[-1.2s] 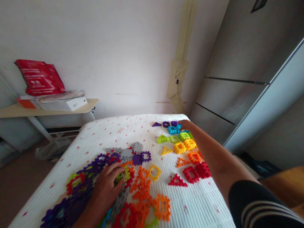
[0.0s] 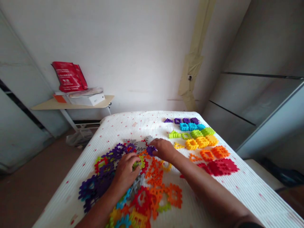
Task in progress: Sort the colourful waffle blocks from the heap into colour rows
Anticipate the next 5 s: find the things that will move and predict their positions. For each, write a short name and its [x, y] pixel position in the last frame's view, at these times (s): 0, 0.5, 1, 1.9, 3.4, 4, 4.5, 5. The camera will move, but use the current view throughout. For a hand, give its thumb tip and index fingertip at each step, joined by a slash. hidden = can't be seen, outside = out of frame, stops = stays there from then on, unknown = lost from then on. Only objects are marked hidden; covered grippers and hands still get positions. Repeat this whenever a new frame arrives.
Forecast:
solid purple waffle block: [151, 150] [150, 149] [147, 143] [143, 146] [132, 148] [134, 152] [146, 146] [198, 115]
left hand: [137, 166]/[140, 162] [137, 166]/[140, 163] [139, 163]/[140, 155] [138, 162]/[137, 162] [130, 155]/[127, 155] [134, 158]/[131, 159] [137, 160]/[136, 159] [141, 166]/[140, 164]
right hand: [155, 152]/[152, 146] [151, 155]/[152, 149] [150, 148]/[145, 142] [148, 148]/[143, 146] [149, 152]/[143, 150] [138, 163]/[134, 145] [150, 150]/[145, 141] [199, 120]/[195, 115]

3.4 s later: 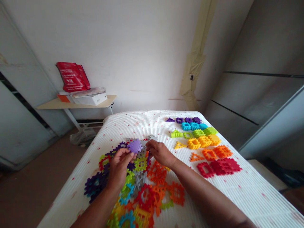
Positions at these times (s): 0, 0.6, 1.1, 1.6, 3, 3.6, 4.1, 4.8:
solid purple waffle block: [135, 146] [138, 150] [149, 145] [199, 115] [196, 119] stops
purple square frame block: [148, 154] hidden hidden hidden hidden hidden hidden [149, 161]
left hand: [133, 153]/[130, 153] [137, 156]/[134, 157] [140, 158]/[139, 158] [144, 164]/[143, 162] [140, 163]/[144, 162] [139, 165]/[144, 162] [139, 164]/[144, 163] [142, 163]/[145, 156]
right hand: [151, 150]/[146, 149] [141, 161]/[137, 144] [152, 149]/[148, 140] [201, 119]/[197, 114] [196, 115]/[193, 112] [150, 172]/[150, 165] [151, 171]/[149, 165] [154, 155]/[157, 150]

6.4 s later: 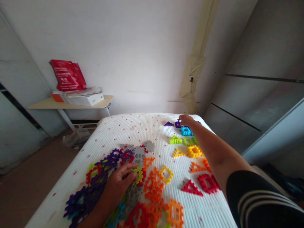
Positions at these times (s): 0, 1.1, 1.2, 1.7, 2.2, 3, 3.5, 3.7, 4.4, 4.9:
purple square frame block: hidden hidden hidden [114, 155] [121, 155] [177, 119] [179, 122] [178, 123] stops
left hand: [136, 173]/[137, 168] [136, 173]/[137, 169] [136, 172]/[138, 169] [111, 159]/[112, 156] [113, 159]/[112, 153] [108, 164]/[109, 156] [109, 165]/[110, 157] [109, 165]/[111, 157] [108, 166]/[111, 151] [113, 165]/[115, 151]
right hand: [182, 126]/[180, 120] [181, 127]/[176, 121] [180, 126]/[175, 118] [142, 145]/[135, 144] [128, 163]/[123, 153] [178, 122]/[175, 115] [181, 125]/[178, 120] [181, 126]/[178, 121] [161, 146]/[154, 136] [143, 161]/[135, 155]

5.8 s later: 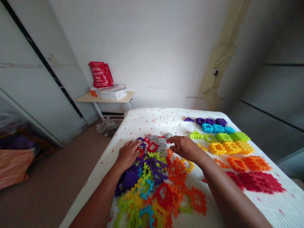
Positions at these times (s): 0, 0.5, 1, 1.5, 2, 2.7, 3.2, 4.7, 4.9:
purple square frame block: [141, 143] [139, 147] [142, 146] [143, 147] [142, 147] [142, 147] [142, 144] [155, 150] [155, 150]
left hand: [137, 151]/[142, 145] [137, 151]/[139, 144] [137, 150]/[141, 144] [138, 150]/[141, 149] [136, 151]/[141, 149] [137, 148]/[139, 147] [137, 144]/[137, 142] [154, 152]/[148, 152] [155, 153]/[149, 151]
right hand: [172, 147]/[166, 142] [172, 148]/[166, 143] [171, 148]/[166, 143] [171, 148]/[166, 143] [171, 148]/[166, 144] [172, 149]/[167, 144] [172, 149]/[166, 144] [157, 162]/[154, 148] [157, 163]/[156, 150]

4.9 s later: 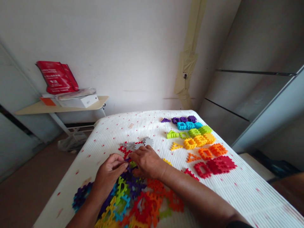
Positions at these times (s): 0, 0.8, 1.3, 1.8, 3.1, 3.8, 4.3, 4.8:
purple square frame block: [128, 161] [176, 117] [175, 119] stops
solid purple waffle block: [100, 203] [100, 203] [100, 203] [100, 203] [100, 203] [107, 190] [124, 161] [128, 161]
left hand: [129, 163]/[123, 162] [124, 159]/[121, 155] [124, 158]/[121, 155] [122, 158]/[120, 155] [95, 163]/[99, 161] [107, 160]/[109, 158] [117, 160]/[117, 156] [122, 162]/[121, 158]
right hand: [133, 174]/[131, 160] [177, 119]/[177, 115] [177, 121]/[175, 117] [176, 120]/[175, 113] [101, 214]/[97, 189] [111, 197]/[113, 181] [125, 159]/[126, 156] [127, 158]/[126, 156]

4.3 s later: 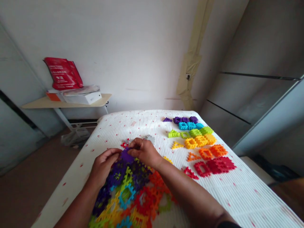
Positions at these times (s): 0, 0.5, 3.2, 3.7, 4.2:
solid purple waffle block: [127, 156] [130, 156] [193, 118] stops
right hand: [128, 154]/[129, 151] [130, 153]/[129, 151] [195, 122]/[190, 116] [194, 116]/[189, 107] [165, 176]/[156, 174]

